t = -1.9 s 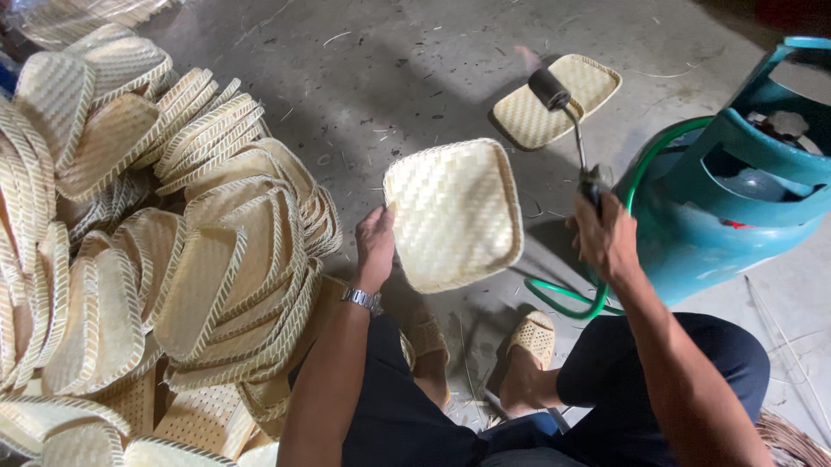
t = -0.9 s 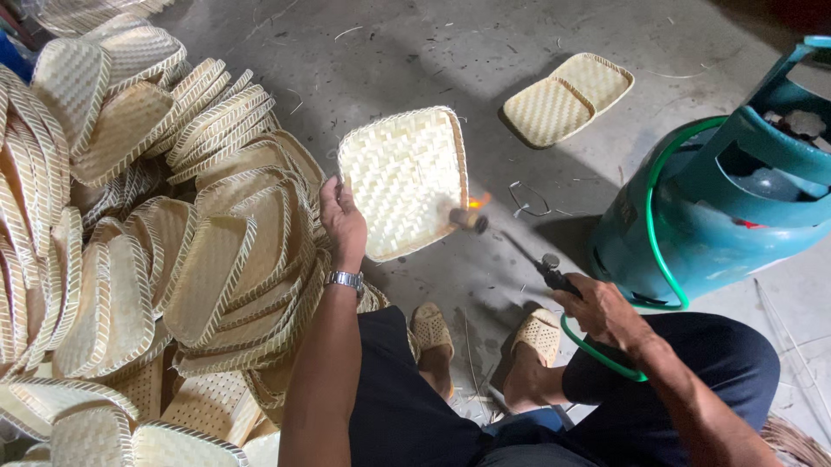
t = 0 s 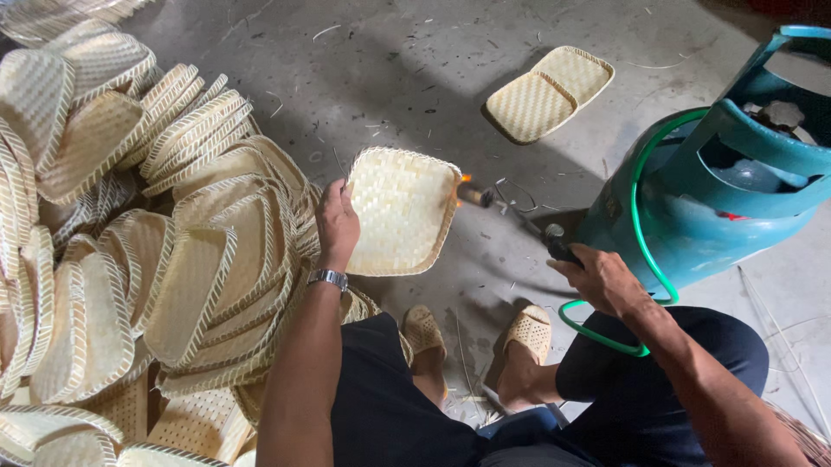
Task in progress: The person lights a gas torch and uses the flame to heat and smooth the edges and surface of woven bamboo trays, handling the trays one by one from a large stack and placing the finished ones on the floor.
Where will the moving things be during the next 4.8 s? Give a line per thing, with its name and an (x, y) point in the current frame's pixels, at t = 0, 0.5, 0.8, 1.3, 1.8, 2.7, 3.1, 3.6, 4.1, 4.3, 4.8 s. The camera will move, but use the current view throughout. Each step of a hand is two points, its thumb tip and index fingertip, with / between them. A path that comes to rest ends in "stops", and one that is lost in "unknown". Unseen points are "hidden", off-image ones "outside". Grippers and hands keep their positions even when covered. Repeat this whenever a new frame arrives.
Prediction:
gas torch with green hose: (528, 226) (530, 220) (530, 223) (530, 232) (516, 223) (551, 213) (539, 202) (491, 221) (485, 252) (500, 252) (481, 250)
woven bamboo tray: (401, 213) (405, 214) (415, 217) (396, 209) (417, 204) (416, 188) (417, 186) (413, 181) (387, 160) (381, 160) (406, 179)
left hand: (346, 192)/(342, 181) (360, 190)/(354, 175) (380, 195)/(381, 178) (380, 204)/(381, 179) (387, 196)/(388, 190) (354, 194)/(356, 184) (353, 192)/(360, 182) (358, 198)/(364, 186) (328, 187)/(331, 178) (317, 188)/(325, 176) (357, 195)/(361, 184)
right hand: (554, 266)/(568, 267) (561, 258)/(576, 279) (563, 263)/(575, 284) (567, 272)/(577, 295) (551, 265)/(557, 286) (570, 251)/(578, 280) (560, 250)/(565, 275) (525, 271)/(524, 283) (527, 294)/(525, 306) (540, 292)/(542, 306) (526, 291)/(521, 288)

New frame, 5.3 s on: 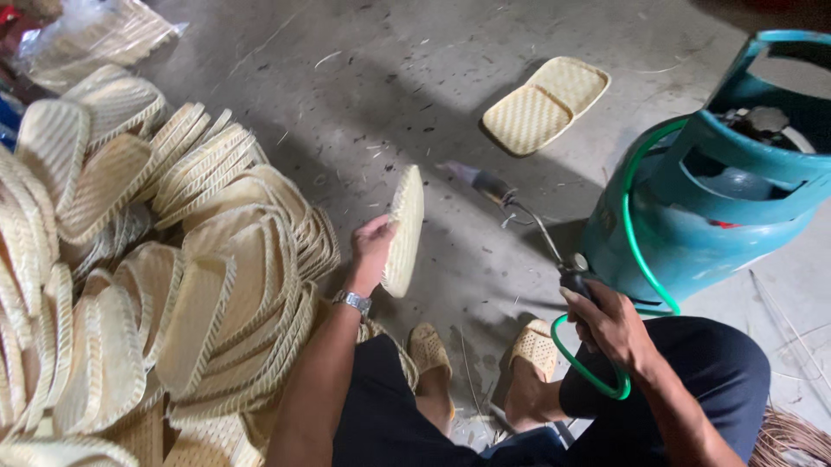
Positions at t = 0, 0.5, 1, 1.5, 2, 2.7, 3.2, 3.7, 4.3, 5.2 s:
gas torch with green hose: (545, 235) (579, 240) (532, 243) (524, 247) (513, 259) (471, 261) (495, 258) (516, 250) (526, 250) (549, 225)
woven bamboo tray: (404, 231) (496, 163) stops
woven bamboo tray: (199, 323) (199, 323) (199, 323) (203, 316) (181, 304) (322, 185) (349, 182) (362, 189) (394, 200) (411, 219)
left hand: (397, 221)/(394, 211) (449, 211)/(442, 180) (217, 331)/(200, 334) (198, 373)/(180, 389) (169, 365)/(177, 358) (328, 249)/(315, 242) (330, 240)/(324, 227) (322, 231)/(317, 226) (340, 227)/(342, 216) (351, 227)/(349, 217)
right hand: (568, 293)/(573, 317) (591, 301)/(590, 322) (555, 298)/(561, 317) (551, 301)/(558, 320) (541, 312)/(551, 326) (517, 313)/(511, 299) (535, 312)/(536, 305) (556, 293)/(556, 270) (568, 283)/(574, 288) (585, 258)/(596, 269)

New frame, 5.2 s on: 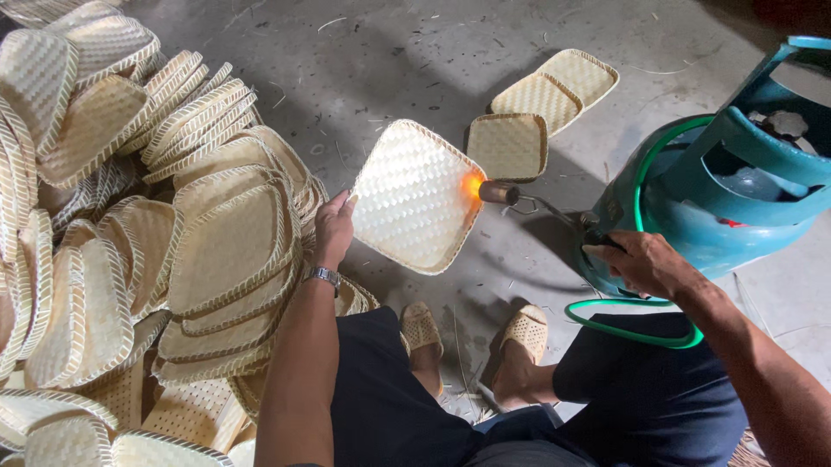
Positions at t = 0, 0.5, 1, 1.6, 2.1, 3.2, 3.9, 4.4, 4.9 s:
gas torch with green hose: (558, 214) (568, 213) (561, 195) (519, 200) (585, 161) (552, 183) (491, 256) (494, 252) (516, 236)
woven bamboo tray: (417, 197) (422, 204) (430, 214) (438, 214) (453, 186) (458, 231) (387, 162) (374, 155) (377, 156)
left hand: (352, 201)/(350, 191) (360, 199)/(358, 188) (368, 201)/(368, 188) (379, 200)/(375, 189) (379, 202)/(384, 192) (416, 193)/(411, 194) (338, 179)/(333, 171) (322, 183)/(317, 175) (320, 183)/(315, 173)
right hand: (592, 249)/(600, 261) (598, 244)/(617, 266) (589, 227)/(606, 251) (559, 231)/(556, 240) (562, 226)/(576, 238) (575, 237)/(569, 236) (530, 298)/(521, 287) (532, 293)/(534, 288) (553, 276)/(559, 287)

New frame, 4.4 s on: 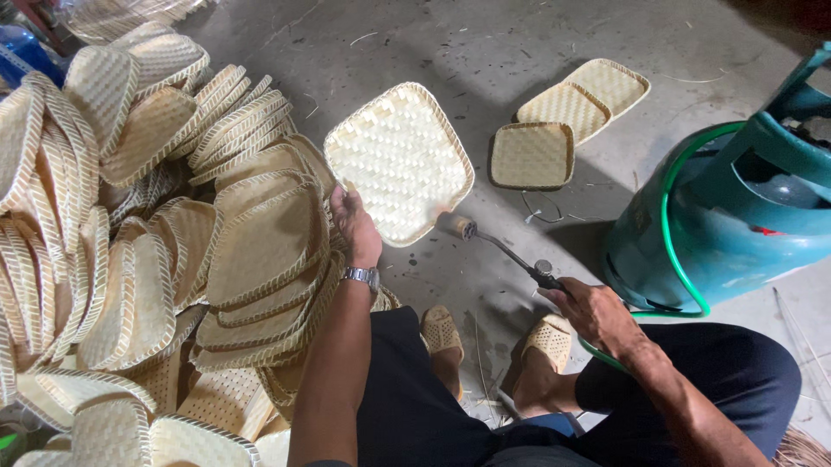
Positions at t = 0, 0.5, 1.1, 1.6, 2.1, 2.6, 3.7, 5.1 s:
gas torch with green hose: (514, 257) (536, 242) (529, 245) (553, 241) (568, 218) (564, 239) (547, 238) (515, 231)
woven bamboo tray: (399, 163) (402, 164) (401, 162) (408, 172) (423, 196) (432, 205) (445, 212) (446, 196)
left hand: (350, 189)/(345, 182) (347, 190)/(343, 180) (346, 190)/(343, 183) (353, 189)/(350, 176) (365, 189)/(363, 186) (373, 193)/(369, 188) (425, 202)/(412, 186) (401, 193)/(405, 184)
right hand: (552, 297)/(554, 293) (574, 282)/(580, 293) (562, 285)/(558, 278) (592, 273)/(606, 281) (611, 253)/(601, 247) (610, 271)/(604, 272) (598, 281)/(589, 286) (559, 269)/(564, 298)

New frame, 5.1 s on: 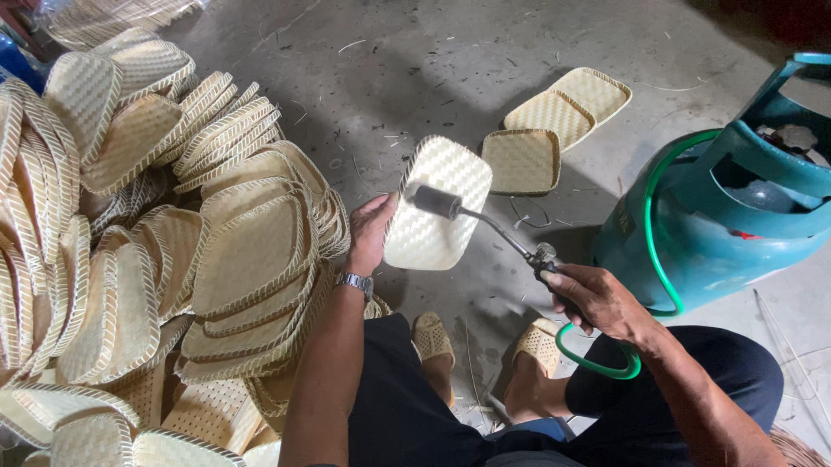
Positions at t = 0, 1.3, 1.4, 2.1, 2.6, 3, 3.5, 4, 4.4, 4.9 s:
gas torch with green hose: (506, 237) (555, 197) (551, 217) (574, 209) (572, 216) (528, 197) (577, 223) (643, 224) (588, 233) (569, 230)
woven bamboo tray: (438, 204) (422, 194) (417, 191) (414, 188) (425, 193) (428, 192) (418, 199) (496, 147) (502, 174) (502, 174)
left hand: (393, 200)/(397, 192) (355, 198)/(365, 187) (350, 197)/(360, 187) (343, 196)/(352, 185) (359, 201)/(370, 193) (372, 201)/(377, 189) (386, 196)/(387, 190) (490, 183)/(481, 136) (279, 284)/(257, 270) (247, 308)/(224, 321)
right hand: (549, 275)/(555, 303) (593, 234)/(610, 265) (591, 270)/(583, 252) (608, 237)/(624, 272) (608, 250)/(619, 286) (566, 235)/(578, 261) (616, 273)/(621, 304) (665, 285)/(649, 315) (615, 287)/(611, 316) (606, 290)/(607, 317)

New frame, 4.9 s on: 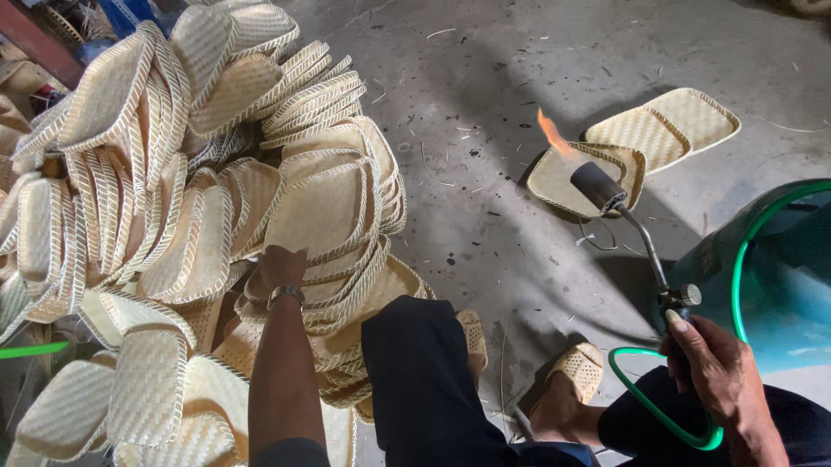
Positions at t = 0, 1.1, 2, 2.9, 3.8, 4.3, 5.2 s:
gas torch with green hose: (649, 246) (588, 256) (591, 252) (626, 243) (644, 244) (648, 233) (596, 221)
woven bamboo tray: (316, 211) (386, 144) (469, 130) (481, 157) (495, 195) (499, 213) (515, 222)
left hand: (303, 251)/(280, 259) (348, 191)/(327, 183) (415, 175)/(396, 159) (422, 177)/(408, 155) (438, 185)/(428, 163) (445, 192)/(440, 167) (461, 194)/(450, 162)
right hand: (676, 319)/(668, 346) (619, 317)/(619, 307) (622, 309)/(624, 294) (661, 303)/(650, 290) (671, 286)/(660, 289) (673, 275)/(686, 311) (638, 268)/(641, 292)

